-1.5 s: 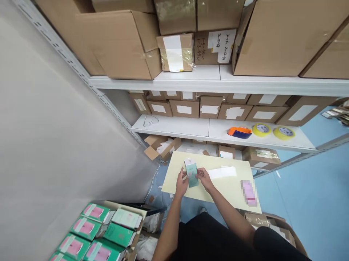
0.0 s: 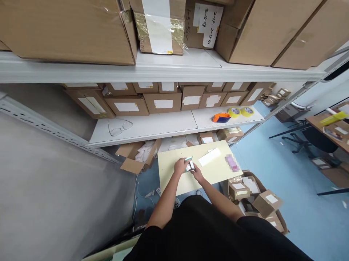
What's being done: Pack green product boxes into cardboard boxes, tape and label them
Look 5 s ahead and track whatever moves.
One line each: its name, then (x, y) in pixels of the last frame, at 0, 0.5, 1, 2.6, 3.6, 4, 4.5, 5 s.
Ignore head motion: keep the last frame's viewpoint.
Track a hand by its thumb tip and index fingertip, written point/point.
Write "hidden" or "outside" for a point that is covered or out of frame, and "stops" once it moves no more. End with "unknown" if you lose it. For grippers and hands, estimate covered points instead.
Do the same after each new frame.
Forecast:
green product box: (190, 166) (188, 165) (189, 164) hidden (203, 172) stops
white tumbler with metal lid: hidden hidden (189, 165) (200, 158) (209, 156) (205, 154) (204, 154) (200, 154)
right hand: (191, 172)/(190, 162) (190, 168)/(190, 162) (193, 164)/(195, 157) (200, 154)/(203, 148) (213, 166)/(211, 144) (208, 166)/(210, 142) (207, 167)/(208, 144) (203, 167)/(205, 145)

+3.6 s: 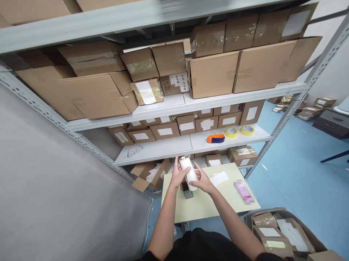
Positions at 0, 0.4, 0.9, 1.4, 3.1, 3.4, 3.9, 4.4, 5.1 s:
white tumbler with metal lid: (189, 173) (186, 171) (185, 171) (183, 172) (188, 186) hidden hidden hidden hidden
left hand: (190, 167)/(177, 155) (188, 166)/(175, 154) (186, 166)/(174, 156) (184, 167)/(174, 156) (185, 185)/(185, 182) (186, 186)/(183, 179) (187, 190)/(186, 186) stops

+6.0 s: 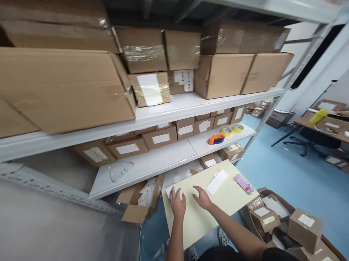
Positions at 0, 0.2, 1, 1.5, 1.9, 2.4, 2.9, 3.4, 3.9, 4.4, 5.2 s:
green product box: (171, 194) (178, 195) stops
orange and blue tape dispenser: (216, 139) (216, 139) (214, 139) (219, 146) (221, 176) (234, 189) (237, 194) (242, 194) stops
left hand: (182, 194)/(181, 188) (199, 183)/(198, 175) (216, 179)/(213, 174) (213, 182)/(211, 177) (204, 195)/(201, 190) (209, 204)/(205, 198) (224, 211)/(218, 205) outside/(218, 254) unknown
right hand: (194, 195)/(191, 187) (210, 182)/(208, 174) (220, 140)/(216, 136) (226, 149)/(225, 148) (229, 180)/(228, 179) (243, 193)/(240, 191) (241, 194)/(239, 191) (224, 208)/(215, 201) outside unknown

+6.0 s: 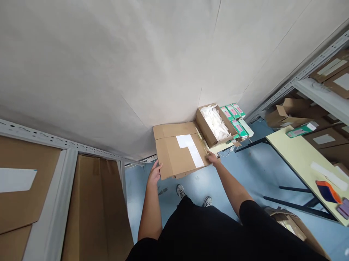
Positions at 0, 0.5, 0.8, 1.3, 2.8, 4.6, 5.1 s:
cardboard box with white label: (181, 149) (191, 146) (210, 141) (271, 136) (335, 139) (340, 143) (343, 143)
left hand: (163, 163)/(161, 159) (166, 168)/(161, 157) (185, 166)/(177, 153) (240, 145)/(235, 130) outside unknown
right hand: (206, 157)/(205, 152) (225, 150)/(221, 142) (254, 153)/(246, 141) (313, 171)/(308, 157) (323, 169)/(323, 163) outside outside

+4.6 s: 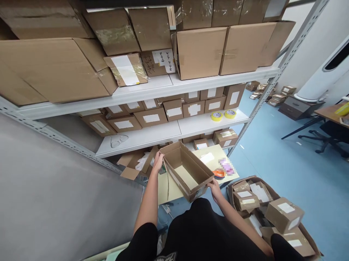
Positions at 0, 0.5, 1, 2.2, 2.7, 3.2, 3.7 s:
cardboard box with white label: (185, 170) (187, 170) (189, 176) (183, 181) (183, 179) (180, 182) (175, 182)
right hand: (207, 185)/(205, 179) (209, 173)/(211, 168) (209, 173)/(208, 165) (202, 177)/(206, 166) (203, 176)/(206, 166) (202, 177)/(206, 167) (195, 177)/(197, 167)

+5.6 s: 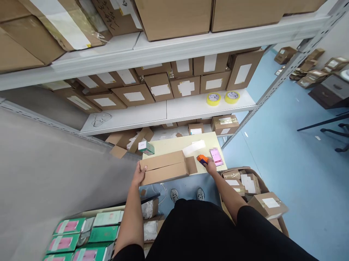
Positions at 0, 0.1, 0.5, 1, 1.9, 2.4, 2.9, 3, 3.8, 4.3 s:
orange and blue tape dispenser: (203, 160) (204, 158) (193, 154) (180, 166) (180, 166) (179, 167) (178, 163) (177, 164) (177, 164) (174, 165)
cardboard box with white label: hidden (168, 167) (176, 165) (175, 167) stops
right hand: (203, 163)/(206, 160) (204, 162)/(207, 160) (196, 160)/(198, 158) (184, 170)/(183, 166) (184, 171)/(184, 168) (184, 172)/(183, 169) (182, 165)/(181, 162) (181, 164)/(180, 162) (177, 163)/(183, 162) (171, 164)/(179, 161)

